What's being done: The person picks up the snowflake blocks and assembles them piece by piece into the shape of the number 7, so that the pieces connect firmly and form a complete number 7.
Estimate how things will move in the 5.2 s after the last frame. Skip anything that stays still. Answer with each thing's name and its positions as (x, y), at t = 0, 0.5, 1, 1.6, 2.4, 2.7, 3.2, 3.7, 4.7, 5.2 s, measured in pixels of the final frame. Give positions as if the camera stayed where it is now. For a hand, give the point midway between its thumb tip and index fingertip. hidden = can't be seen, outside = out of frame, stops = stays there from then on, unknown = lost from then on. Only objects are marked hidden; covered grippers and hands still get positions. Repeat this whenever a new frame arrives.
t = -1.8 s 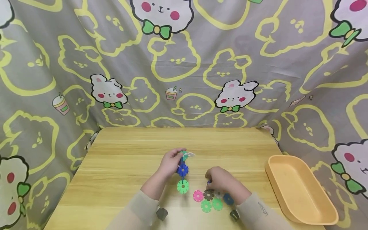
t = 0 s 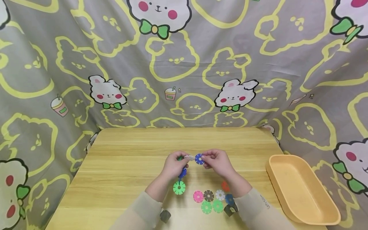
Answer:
dark blue snowflake block: (200, 159) (198, 160) (198, 160) (198, 161) (192, 155) (192, 155) (192, 158) (193, 158) stops
pink snowflake block: (198, 197) (198, 197) (198, 197) (198, 197) (198, 196) (198, 195) (203, 162) (202, 158) (201, 159) (199, 159)
right hand: (202, 158) (201, 158) (201, 158) (200, 159) (198, 197) (199, 197) (206, 164) (206, 160) (203, 161) (202, 161)

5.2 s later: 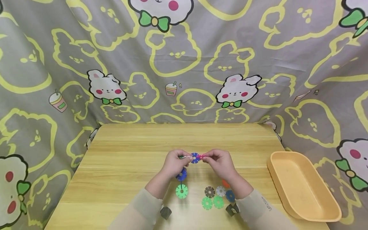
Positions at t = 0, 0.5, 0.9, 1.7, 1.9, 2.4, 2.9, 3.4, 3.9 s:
chain of interlocked snowflake blocks: (182, 174) (182, 174) (180, 178) (176, 177) (176, 177) (177, 178) stops
brown snowflake block: (210, 192) (210, 192) (210, 192) (207, 190) (208, 188) (206, 173) (206, 158) stops
right hand: (203, 158) (204, 158) (201, 159) (206, 189) (207, 191) (205, 174) (209, 156) stops

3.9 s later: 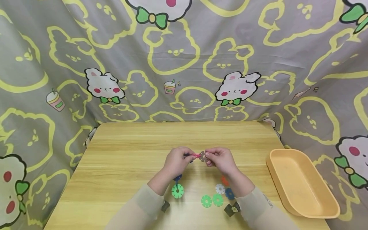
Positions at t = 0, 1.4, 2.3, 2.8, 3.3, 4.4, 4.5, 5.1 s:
chain of interlocked snowflake blocks: (178, 178) (175, 178) (173, 178) (173, 179) (173, 179) (173, 181) (174, 181) (170, 177)
pink snowflake block: (197, 155) (189, 154) (191, 155) (192, 157) (193, 157) (191, 157) (192, 158) (189, 154)
brown snowflake block: (204, 156) (195, 153) (197, 155) (198, 158) (198, 158) (197, 159) (198, 160) (195, 155)
light grey snowflake block: (220, 189) (217, 188) (216, 185) (208, 157) (207, 157) (204, 157) (204, 158) (202, 154)
right hand: (206, 155) (218, 187) (219, 185) (209, 159) (208, 159) (206, 160) (206, 160) (219, 171)

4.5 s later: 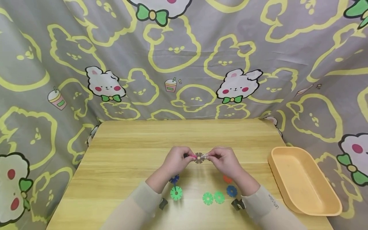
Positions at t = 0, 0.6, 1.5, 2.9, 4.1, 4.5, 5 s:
chain of interlocked snowflake blocks: (175, 179) (172, 175) (169, 188) (167, 159) (166, 162) (165, 163) (174, 180)
light grey snowflake block: (205, 156) (203, 152) (200, 153) (201, 156) (200, 157) (199, 157) (194, 149)
orange snowflake block: (228, 180) (228, 180) (228, 178) (209, 157) (207, 157) (206, 158) (199, 145)
right hand: (207, 158) (220, 169) (229, 181) (210, 155) (208, 155) (208, 154) (206, 195)

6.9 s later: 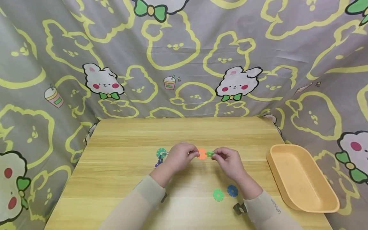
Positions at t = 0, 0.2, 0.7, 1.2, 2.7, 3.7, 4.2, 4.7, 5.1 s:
orange snowflake block: (202, 153) (201, 154) (201, 154) (197, 153) (197, 154) (194, 157) stops
green snowflake block: (210, 154) (209, 154) (208, 153) (203, 152) (202, 153) (199, 154) stops
green snowflake block: (219, 195) (219, 195) (219, 195) (219, 195) (209, 154) (206, 155) (202, 154) stops
medium blue snowflake block: (232, 190) (232, 190) (232, 190) (232, 190) (232, 190) (232, 190) (230, 189) (230, 191) (220, 168)
right hand: (213, 156) (212, 155) (211, 156) (211, 180) (212, 153) (215, 162) (229, 192) (231, 193) (224, 171)

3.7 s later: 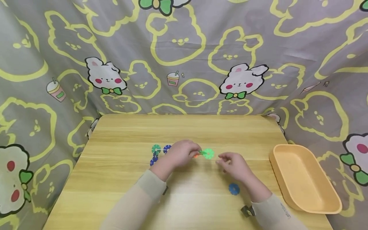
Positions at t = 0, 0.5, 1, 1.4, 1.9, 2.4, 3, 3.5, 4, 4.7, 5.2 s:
chain of interlocked snowflake blocks: (162, 151) (161, 149) (159, 150) (160, 151) (161, 150) (162, 150) (163, 150) (165, 149) (175, 146) (199, 150) (204, 164)
white snowflake block: (162, 149) (159, 147) (157, 150) (158, 150) (159, 149) (159, 149) (159, 149) (160, 148) (170, 142) (195, 138) (204, 153)
dark blue snowflake block: (167, 149) (165, 148) (163, 150) (164, 150) (165, 149) (165, 150) (165, 149) (167, 148) (175, 145) (197, 143) (204, 160)
pink snowflake block: hidden hidden hidden hidden hidden hidden hidden (171, 149) (179, 147) (200, 150) (204, 166)
brown snowflake block: hidden hidden hidden hidden hidden hidden hidden hidden hidden (201, 156) (205, 172)
light grey snowflake block: hidden hidden hidden hidden hidden hidden hidden hidden hidden (204, 162) (205, 179)
orange snowflake block: (197, 155) (194, 153) (193, 154) (195, 154) hidden hidden hidden hidden hidden (206, 169) (206, 186)
green snowflake block: (202, 153) (200, 151) (199, 151) (200, 152) (201, 152) (201, 152) (202, 152) hidden hidden (209, 176) (207, 194)
green snowflake block: (209, 153) (205, 152) (204, 151) (206, 152) (206, 153) (206, 153) (206, 152) (208, 154) (213, 167) (211, 184) (206, 202)
medium blue snowflake block: (234, 189) (233, 188) (233, 189) (224, 167) (215, 154) (214, 153) (212, 153) (214, 154) (220, 169) (214, 193) (208, 211)
left hand: (201, 153) (198, 151) (196, 152) (198, 153) (200, 154) (201, 153) (201, 153) (203, 154) (209, 162) (174, 141) (183, 148)
right hand: (218, 161) (231, 191) (233, 192) (226, 170) (220, 156) (217, 155) (215, 154) (215, 157) (210, 164) (212, 183) (209, 201)

